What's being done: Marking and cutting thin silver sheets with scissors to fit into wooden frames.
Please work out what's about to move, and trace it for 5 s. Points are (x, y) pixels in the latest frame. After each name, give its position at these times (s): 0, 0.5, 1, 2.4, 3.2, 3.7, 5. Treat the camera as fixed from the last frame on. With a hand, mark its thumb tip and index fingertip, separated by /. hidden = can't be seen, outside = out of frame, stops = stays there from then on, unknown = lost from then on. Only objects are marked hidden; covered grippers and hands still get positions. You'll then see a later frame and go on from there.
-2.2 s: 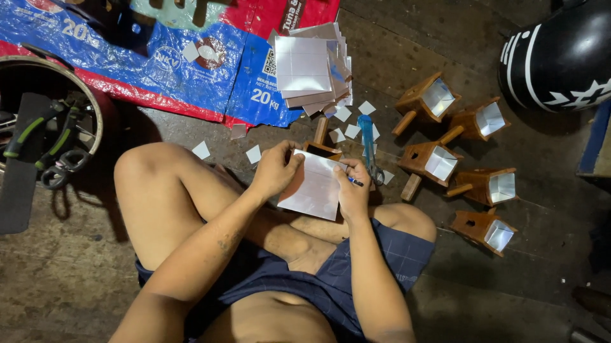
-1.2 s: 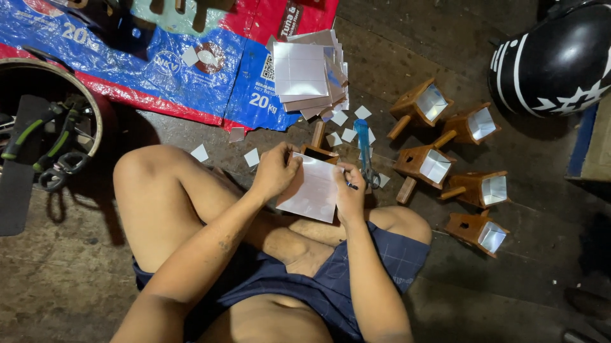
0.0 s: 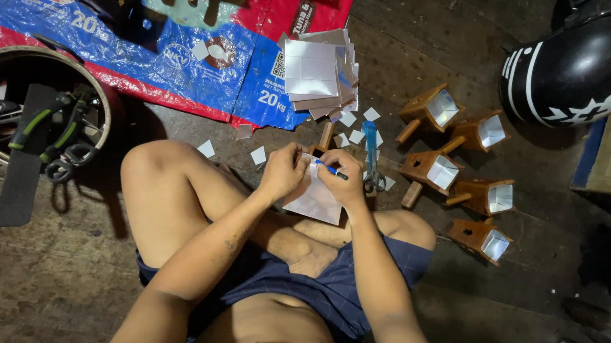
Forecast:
thin silver sheet: (314, 193) (313, 193) (314, 193) (316, 189) (316, 189) (317, 189) (336, 202)
blue marker pen: (331, 170) (331, 168) (332, 167) (357, 180) (358, 179) (360, 179) (387, 219)
wooden box frame with handle: (319, 152) (319, 152) (319, 152) (319, 152) (319, 152) (319, 152) (315, 167)
left hand: (306, 160)/(306, 155) (306, 160)/(305, 155) (305, 160)/(306, 155) (306, 160)/(305, 153) (306, 158)/(305, 153) (306, 160)/(304, 154) (303, 176)/(297, 164)
right hand: (318, 164)/(326, 167) (317, 164)/(324, 166) (319, 162)/(325, 164) (345, 174)/(352, 178) (343, 173)/(351, 176) (346, 172)/(351, 173) (366, 200)/(366, 194)

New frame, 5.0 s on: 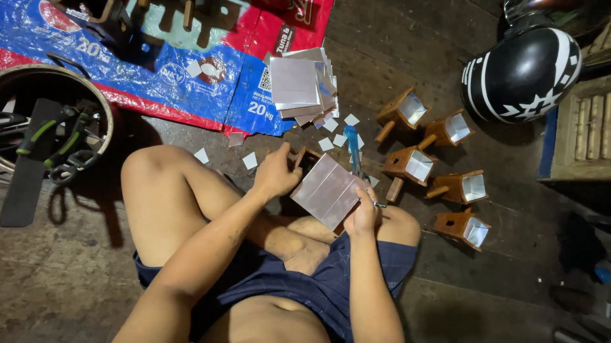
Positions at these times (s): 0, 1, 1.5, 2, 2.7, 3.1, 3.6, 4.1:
thin silver sheet: (328, 191) (310, 187) stops
blue marker pen: (376, 203) (353, 186) (353, 185) (353, 183) (353, 184) (354, 184) (353, 183) (361, 184)
right hand: (355, 187)/(356, 182) (331, 175)/(335, 168) (331, 175)/(335, 167) (330, 174)/(334, 166) (330, 173)/(335, 166) (331, 173)/(335, 165) (330, 172)/(334, 165) (348, 168)/(353, 162)

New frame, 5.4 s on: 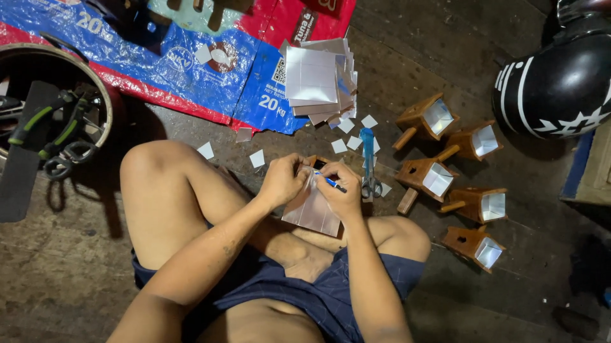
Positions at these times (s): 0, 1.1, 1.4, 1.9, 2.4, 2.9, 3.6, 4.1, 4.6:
thin silver sheet: (313, 204) (317, 200) (318, 200) (318, 200) (318, 199) (317, 198) (318, 198) (326, 177) (319, 139)
blue marker pen: (331, 183) (353, 188) (360, 195) (358, 193) (358, 191) (360, 190) (390, 195) (365, 207) (344, 216)
left hand: (306, 173)/(307, 167) (308, 173)/(308, 166) (308, 173)/(309, 167) (309, 172)/(309, 166) (308, 172)/(309, 165) (308, 172)/(309, 165) (306, 172)/(308, 165) (301, 154)/(300, 148) (292, 157)/(281, 145)
right hand: (317, 177)/(323, 179) (338, 179)/(345, 183) (347, 186)/(353, 190) (345, 185)/(351, 188) (344, 183)/(350, 185) (345, 182)/(351, 185) (375, 180)/(383, 181) (365, 213)/(366, 181) (367, 195)/(371, 187)

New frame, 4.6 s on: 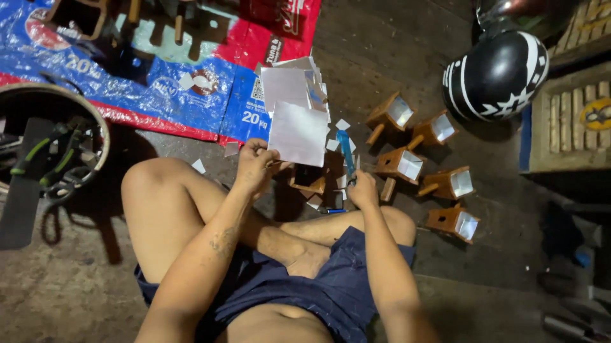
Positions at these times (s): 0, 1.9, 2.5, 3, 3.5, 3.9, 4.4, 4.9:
thin silver sheet: (298, 134) (352, 124) (355, 124) (358, 93) (397, 124) (376, 119) (383, 131) (393, 133)
dark-handled scissors: (351, 177) hidden hidden (300, 285) (378, 253) (347, 216) (351, 210) (375, 215)
left hand: (277, 153)/(265, 145) (322, 155)/(332, 128) (324, 154)/(335, 126) (328, 138)/(321, 93) (354, 170)/(352, 134) (339, 158)/(341, 131) (347, 173)/(348, 139) (357, 177)/(358, 142)

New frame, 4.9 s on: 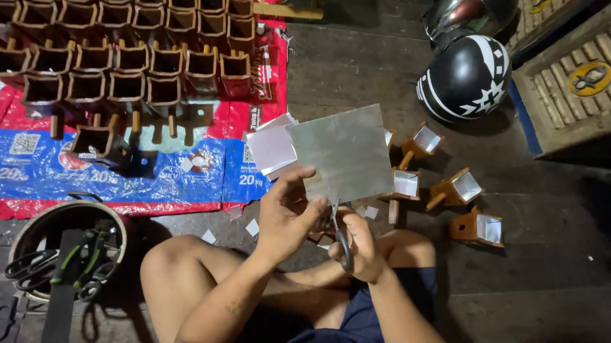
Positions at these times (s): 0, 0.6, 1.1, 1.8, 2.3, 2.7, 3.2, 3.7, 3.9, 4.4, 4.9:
thin silver sheet: (341, 156) (342, 160) (344, 160) (342, 157) (340, 153) (339, 152) (334, 152) (315, 154) stops
dark-handled scissors: (340, 233) (339, 238) (340, 238) (337, 234) (336, 229) (335, 227) (335, 228) (330, 247) (333, 233) (338, 229) (341, 231)
left hand: (322, 203)/(313, 172) (321, 209)/(314, 177) (325, 208)/(317, 178) (323, 208)/(316, 177) (321, 208)/(314, 172) (321, 208)/(313, 172) (326, 206)/(317, 181) (316, 191)/(308, 167) (314, 196)/(306, 172) (320, 197)/(306, 166) (322, 199)/(305, 169)
right hand: (331, 253)/(318, 216) (329, 253)/(327, 237) (334, 259)/(331, 239) (319, 252)/(322, 230) (320, 251)/(315, 217) (312, 251)/(316, 218) (305, 250)/(318, 235) (300, 275)/(307, 234) (307, 255)/(313, 223) (314, 243)/(320, 224) (322, 247)/(323, 222)

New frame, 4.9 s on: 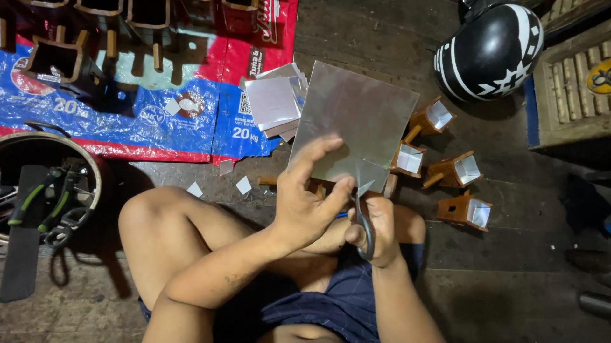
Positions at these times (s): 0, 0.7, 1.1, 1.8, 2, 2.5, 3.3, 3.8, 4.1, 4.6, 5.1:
thin silver sheet: (351, 128) (353, 127) (353, 124) (352, 126) (350, 126) (372, 145) (375, 132) (395, 150) (390, 143) stops
dark-handled scissors: (362, 215) (361, 215) (358, 213) (358, 211) (357, 209) (418, 214) (374, 219) (365, 214) (366, 218) (367, 225) (367, 226)
left hand: (351, 180)/(337, 143) (354, 182)/(340, 145) (352, 181)/(338, 144) (351, 181)/(338, 144) (355, 181)/(340, 143) (359, 188)/(332, 141) (332, 160)/(318, 127) (341, 175)/(330, 152) (356, 187)/(350, 152) stops
right hand: (343, 233)/(339, 202) (336, 232)/(343, 207) (334, 239)/(336, 201) (323, 227)/(337, 207) (322, 223)/(337, 206) (363, 193)/(411, 187) (353, 228)/(365, 201) (342, 227)/(347, 198) (346, 228)/(349, 206) (348, 241)/(343, 197) (348, 243)/(342, 200)

